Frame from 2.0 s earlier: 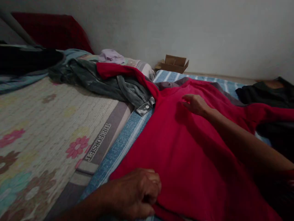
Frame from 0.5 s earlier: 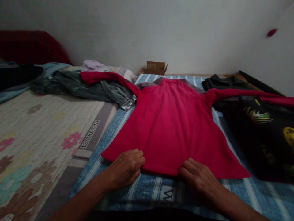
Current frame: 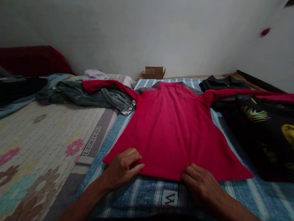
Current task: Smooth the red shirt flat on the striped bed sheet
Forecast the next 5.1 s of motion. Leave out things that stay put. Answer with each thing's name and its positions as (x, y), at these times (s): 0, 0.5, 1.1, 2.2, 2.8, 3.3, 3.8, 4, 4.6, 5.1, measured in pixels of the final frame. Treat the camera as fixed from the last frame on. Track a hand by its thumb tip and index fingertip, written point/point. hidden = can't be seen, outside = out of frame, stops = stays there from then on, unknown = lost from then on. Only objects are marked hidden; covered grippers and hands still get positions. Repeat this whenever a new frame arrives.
left hand: (140, 161)/(138, 163) (124, 133)/(122, 139) (123, 131)/(119, 139) (121, 134)/(119, 142) unknown
right hand: (186, 180)/(182, 184) (184, 183)/(182, 188) (224, 148)/(227, 148) (227, 156)/(226, 150) (230, 158)/(228, 155) (230, 154)/(236, 155) (228, 156)/(228, 156) (229, 151)/(227, 154) (230, 152)/(231, 161) (228, 154)/(228, 162)

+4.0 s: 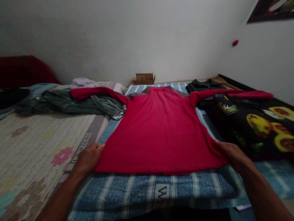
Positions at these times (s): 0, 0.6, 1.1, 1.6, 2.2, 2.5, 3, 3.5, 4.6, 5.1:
red long-sleeved shirt: (161, 128) (158, 129) (161, 130) (158, 131) (158, 125) (157, 124) (154, 124) (154, 124) (154, 125) (155, 130)
left hand: (103, 146)/(103, 152) (103, 144)/(102, 152) (141, 135)/(138, 128) (141, 136)/(136, 128) (200, 134)/(197, 125) (198, 135)/(196, 125) (198, 134)/(195, 125) (195, 131)/(190, 123) (197, 133)/(189, 121) (197, 135)/(188, 123)
right hand: (212, 143)/(211, 146) (215, 145)/(217, 152) (213, 146)/(214, 154) (213, 145)/(214, 152) (214, 142)/(214, 149) (212, 141)/(212, 146) (194, 117)/(195, 120) (199, 117)/(199, 119) (196, 116)/(199, 123) (198, 120)/(200, 123)

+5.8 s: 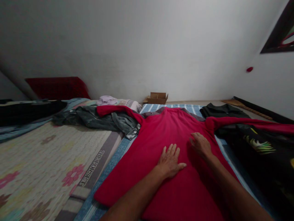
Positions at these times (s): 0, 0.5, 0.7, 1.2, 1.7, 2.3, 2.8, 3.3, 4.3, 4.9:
red long-sleeved shirt: (174, 157) (174, 157) (174, 157) (172, 143) (174, 140) (173, 140) (173, 140) stops
left hand: (187, 163)/(181, 148) (182, 160)/(175, 146) (177, 158)/(169, 145) (144, 126)/(141, 127) (140, 121)/(140, 125) (143, 128)/(140, 129) (141, 129)/(139, 131) unknown
right hand: (191, 139)/(192, 137) (191, 148)/(194, 141) (187, 146)/(191, 140) (154, 140)/(156, 136) (153, 141)/(157, 134) (153, 141)/(156, 134) unknown

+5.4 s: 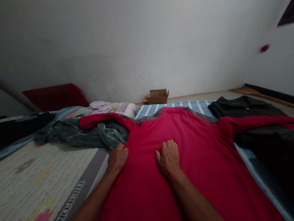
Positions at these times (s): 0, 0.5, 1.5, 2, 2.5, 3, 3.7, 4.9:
red long-sleeved shirt: (178, 161) (177, 159) (173, 147) (172, 142) (186, 154) stops
left hand: (124, 148)/(125, 150) (134, 133)/(131, 136) unknown
right hand: (158, 150)/(163, 146) (156, 152)/(162, 142) (155, 151)/(160, 142) (155, 150)/(160, 141) (154, 149)/(160, 140) (155, 148)/(161, 139) (180, 123)/(183, 118) (192, 124)/(195, 120)

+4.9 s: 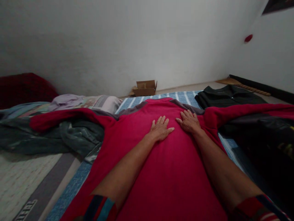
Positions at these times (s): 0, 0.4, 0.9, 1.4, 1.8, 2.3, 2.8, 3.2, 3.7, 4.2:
red long-sleeved shirt: (161, 153) (161, 153) (161, 153) (161, 153) (161, 153) (161, 153) (161, 153) (161, 153) (161, 153) (145, 139)
left hand: (174, 128)/(169, 120) (180, 137)/(172, 126) (164, 165)/(166, 167) (163, 178)/(164, 177) (163, 175)/(164, 180) (150, 155)/(150, 160) (153, 129)/(153, 126) (173, 110)/(170, 105) (175, 109)/(173, 106) (172, 110)/(173, 109)
right hand: (176, 118)/(180, 113) (177, 119)/(181, 113) (177, 119)/(181, 115) (177, 119)/(181, 115) (177, 119)/(181, 115) (177, 119)/(181, 115) (176, 119)/(180, 115) (176, 118)/(179, 113) (180, 116)/(180, 116) (179, 104)/(182, 105)

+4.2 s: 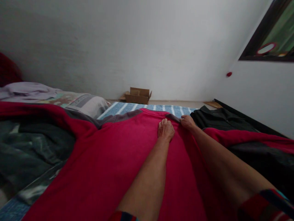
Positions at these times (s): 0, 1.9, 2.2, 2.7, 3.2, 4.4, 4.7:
left hand: (171, 125)/(171, 124) (174, 128)/(171, 121) (174, 128)/(171, 119) (178, 129)/(174, 121) (180, 129)/(175, 123) (180, 127)/(174, 122) (180, 127)/(174, 121)
right hand: (177, 120)/(180, 121) (171, 117)/(173, 118) (172, 116)/(171, 117) (173, 117)/(172, 116) (179, 122)/(185, 123) (181, 132)/(182, 129) (182, 142)/(188, 134)

